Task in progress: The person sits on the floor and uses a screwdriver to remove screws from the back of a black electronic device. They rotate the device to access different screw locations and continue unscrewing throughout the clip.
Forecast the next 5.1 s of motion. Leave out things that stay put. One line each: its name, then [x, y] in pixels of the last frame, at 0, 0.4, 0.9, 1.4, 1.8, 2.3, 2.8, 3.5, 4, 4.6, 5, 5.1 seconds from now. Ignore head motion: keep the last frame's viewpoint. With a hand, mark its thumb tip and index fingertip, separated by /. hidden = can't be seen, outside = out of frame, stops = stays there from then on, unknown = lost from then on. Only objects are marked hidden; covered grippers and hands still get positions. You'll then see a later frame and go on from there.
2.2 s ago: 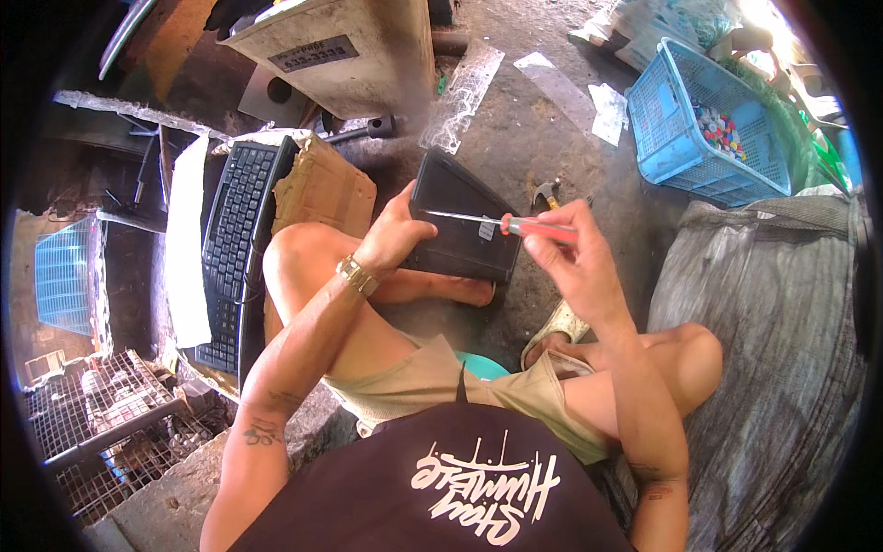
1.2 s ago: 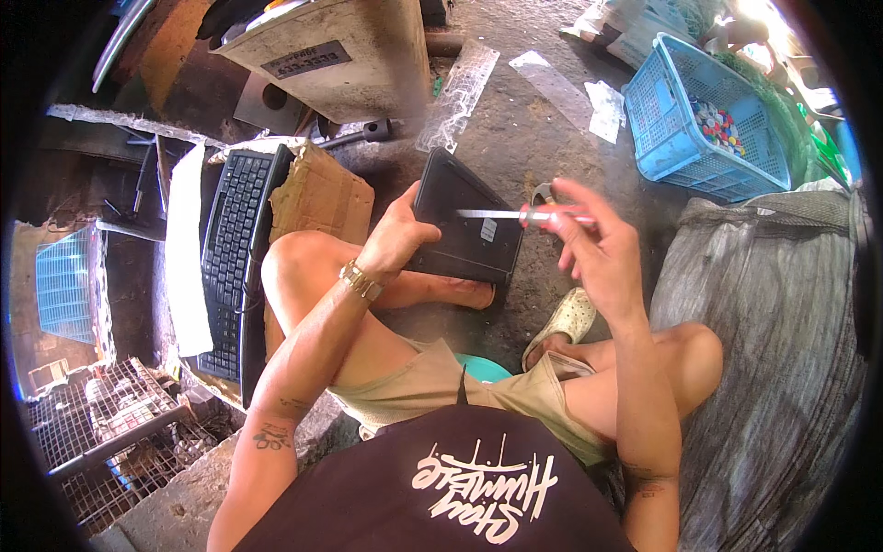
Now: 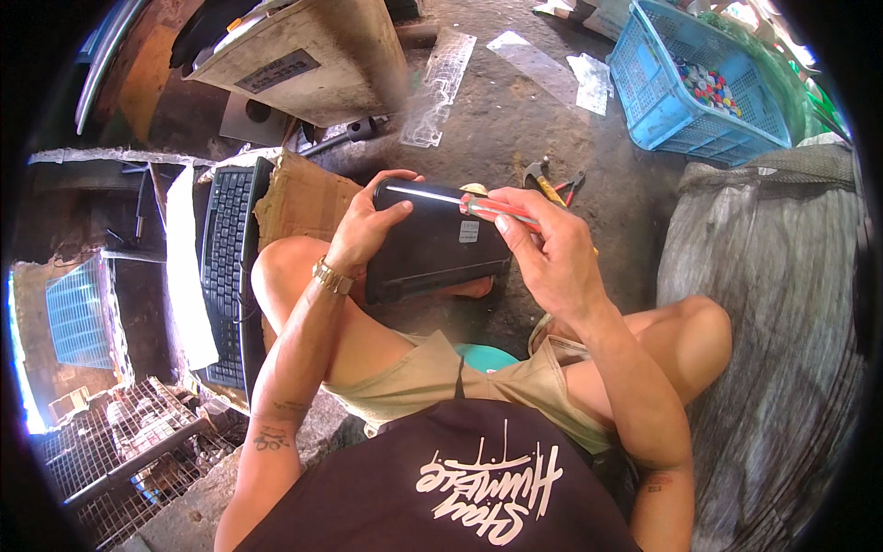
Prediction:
black keyboard with white label: [439, 240] [443, 249] [444, 254] [446, 253] [448, 254] [443, 247] [443, 246] [444, 244] [445, 242] [469, 226] [499, 283] [490, 299]
red-handled screwdriver: [469, 203] [492, 243] [483, 238] [491, 234] [508, 237] [491, 205] [496, 204] [494, 194] [511, 192] [679, 144] [811, 274] [797, 291]
left hand: [411, 206]/[416, 178] [428, 215]/[439, 188] [439, 216]/[454, 191] [446, 217]/[455, 188] [449, 218]/[459, 190] [433, 210]/[440, 184] [423, 210]/[431, 186] [421, 208]/[427, 183] [418, 208]/[427, 179] [305, 196]/[330, 152] [295, 237]/[332, 187] [299, 244]/[337, 196]
right hand: [503, 220]/[495, 196] [511, 253]/[487, 232] [503, 269]/[479, 226] [509, 259]/[491, 215] [527, 257]/[510, 227] [534, 191]/[540, 173] [524, 204]/[536, 173] [521, 198]/[527, 160] [537, 192]/[535, 171] [675, 171]/[673, 139] [823, 373]/[856, 312] [812, 390]/[850, 331]

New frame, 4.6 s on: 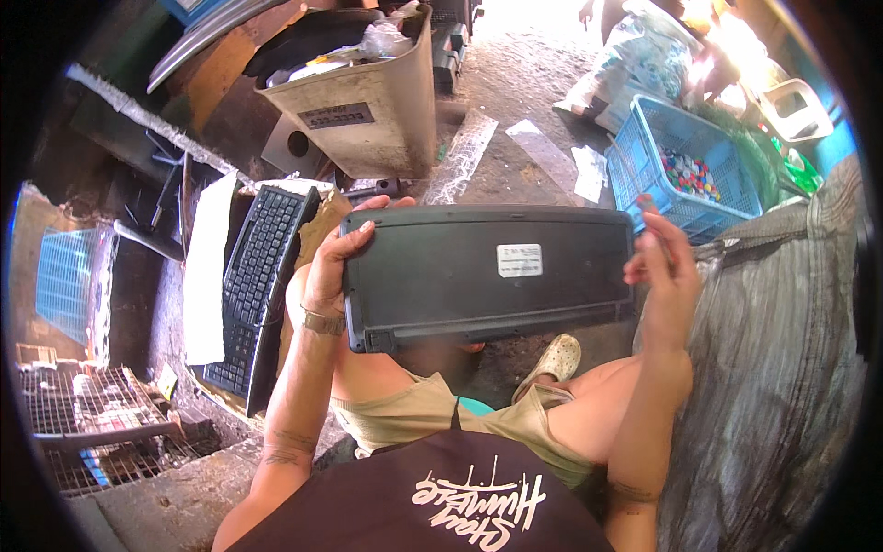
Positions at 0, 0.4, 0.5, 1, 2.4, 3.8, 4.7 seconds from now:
black keyboard with white label: [490, 273] [523, 305] [517, 314] [505, 308] [485, 311] [491, 307] [506, 311]
red-handled screwdriver: [648, 221] [730, 280] [720, 292] [594, 299] [440, 339] [407, 350] [394, 347]
left hand: [371, 225]/[390, 197] [366, 251]/[396, 223] [367, 257]/[398, 231] [376, 255]/[377, 234] [352, 263]/[342, 237] [466, 349]/[459, 329] [463, 333]/[467, 309]
right hand: [644, 240]/[645, 218] [754, 339]/[773, 294] [747, 351]/[769, 307] [635, 338]/[663, 294] [475, 368]/[465, 342] [435, 380]/[422, 360] [427, 368]/[386, 331]

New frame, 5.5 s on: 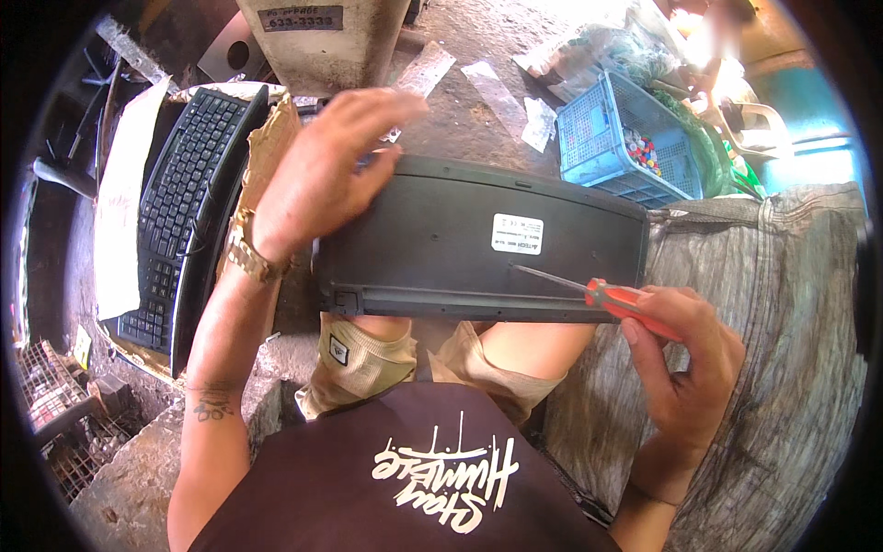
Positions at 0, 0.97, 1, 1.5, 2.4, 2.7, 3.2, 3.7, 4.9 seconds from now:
red-handled screwdriver: [593, 293] [558, 309] [558, 309] [563, 298] [565, 301] [572, 292] [674, 295] [666, 288] [658, 260]
left hand: [386, 153]/[421, 111] [512, 297]/[537, 288] [511, 293]/[535, 284] [526, 287]/[525, 275] [529, 304]/[533, 284] [519, 281]/[526, 262] [502, 272]/[502, 251] [455, 175]/[492, 121] [611, 266]/[620, 257]
right hand: [630, 316]/[645, 303] [573, 353]/[603, 318] [574, 351]/[602, 319] [600, 349]/[595, 326] [567, 377]/[569, 322] [607, 347]/[601, 309] [702, 315]/[712, 299] [686, 310]/[694, 295] [680, 282]/[694, 262]

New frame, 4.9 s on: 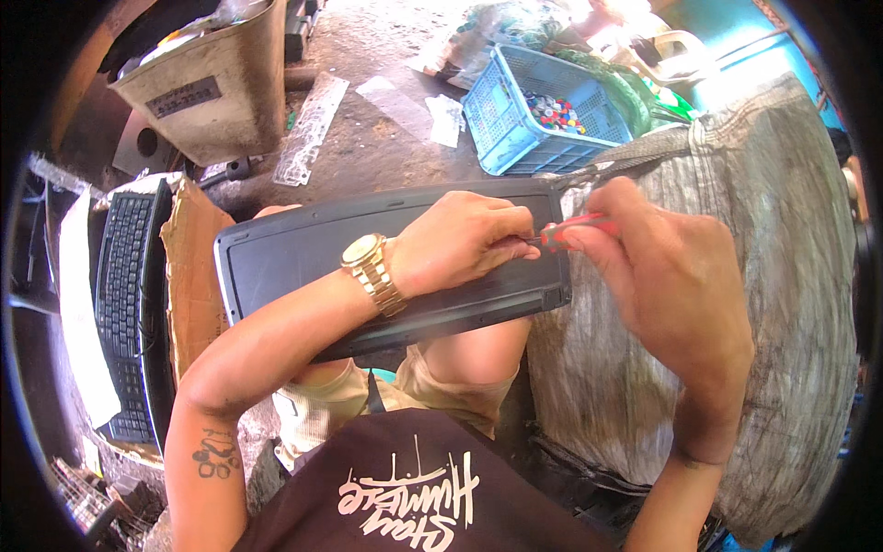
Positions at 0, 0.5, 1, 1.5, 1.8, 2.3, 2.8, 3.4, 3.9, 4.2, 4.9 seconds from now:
red-handled screwdriver: [552, 237] [574, 232] [598, 227] [703, 177] [546, 180] [525, 171] [518, 176] [525, 164] [513, 168] [514, 167] [527, 167]
left hand: [518, 252]/[527, 240] [513, 268]/[516, 253] [504, 262]/[502, 240] [435, 175]/[461, 145] [452, 174]/[501, 157] [482, 190]/[500, 178] [478, 193]/[495, 183] [485, 187]/[505, 175] [493, 194]/[493, 176] [506, 191]/[492, 178] [513, 193]/[504, 181]
right hand: [586, 253]/[598, 225] [584, 280]/[600, 260] [600, 284]/[587, 253] [747, 227]/[755, 190] [599, 192]/[595, 160] [563, 175]/[561, 151] [537, 162]/[568, 157] [560, 165]/[575, 136] [556, 169]/[558, 144] [559, 166]/[561, 146] [563, 165]/[556, 142]

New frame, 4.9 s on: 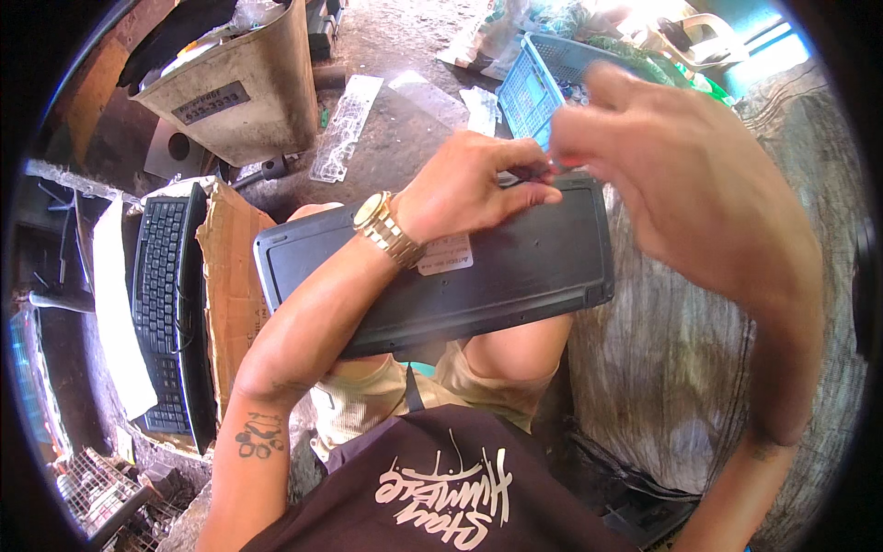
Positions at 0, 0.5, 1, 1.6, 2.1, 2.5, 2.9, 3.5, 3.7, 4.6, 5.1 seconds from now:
red-handled screwdriver: [560, 163] [552, 160] [554, 240] [617, 250] [632, 244] [374, 189] [338, 196] [324, 205] [324, 214] hidden hidden
left hand: [549, 188]/[540, 175] [543, 179]/[533, 160] [395, 40]/[391, 20] [501, 190]/[498, 181] [409, 106]/[416, 88] [385, 207]/[396, 182] [378, 213]/[380, 199] [383, 216]/[385, 196] [387, 220]/[386, 200] [369, 220]/[367, 202] [369, 221]/[372, 210]
right hand: [598, 160]/[590, 136] [599, 156]/[542, 102] [586, 273]/[607, 243] [623, 292]/[640, 262] [651, 290]/[665, 263] [435, 180]/[426, 138] [361, 182]/[354, 152] [355, 178]/[359, 164] [356, 198]/[361, 186] [342, 239]/[324, 211] [380, 213]/[364, 188]

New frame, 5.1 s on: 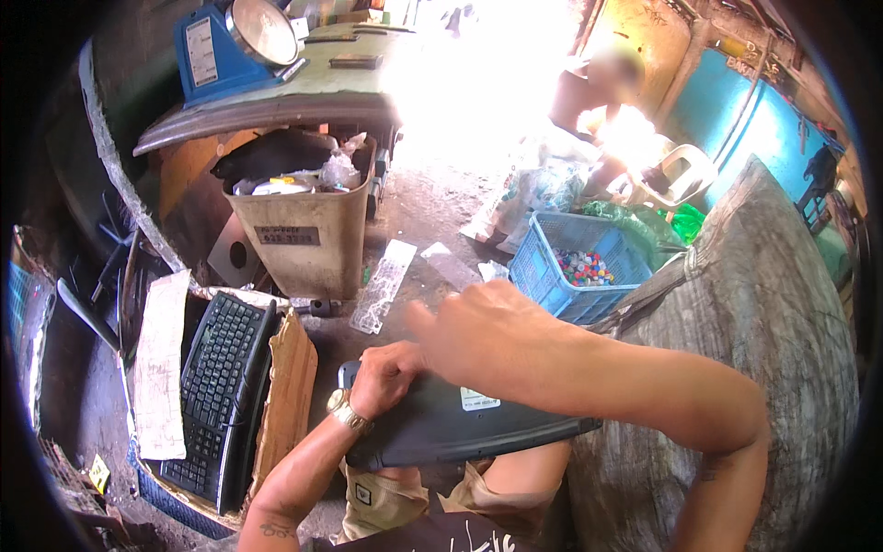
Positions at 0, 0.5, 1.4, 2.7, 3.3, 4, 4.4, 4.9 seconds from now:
black keyboard with white label: [462, 408] [461, 406] [463, 404] [444, 407] [421, 426] stops
red-handled screwdriver: hidden hidden hidden [627, 348] [608, 392] [604, 382] [597, 375] [596, 383]
left hand: [419, 366]/[423, 359] [423, 369]/[427, 364] [423, 371]/[417, 326] [559, 373]/[548, 349] [549, 412]/[547, 384] [550, 412]/[548, 382] [574, 397]/[581, 371] [575, 393]/[583, 390]
right hand: [445, 358]/[434, 342] [420, 371]/[412, 351] [453, 358]/[433, 335] [652, 360]/[651, 345] [633, 401]/[630, 388] [616, 373]/[636, 370] [617, 383]/[615, 377] [601, 388]/[626, 377]

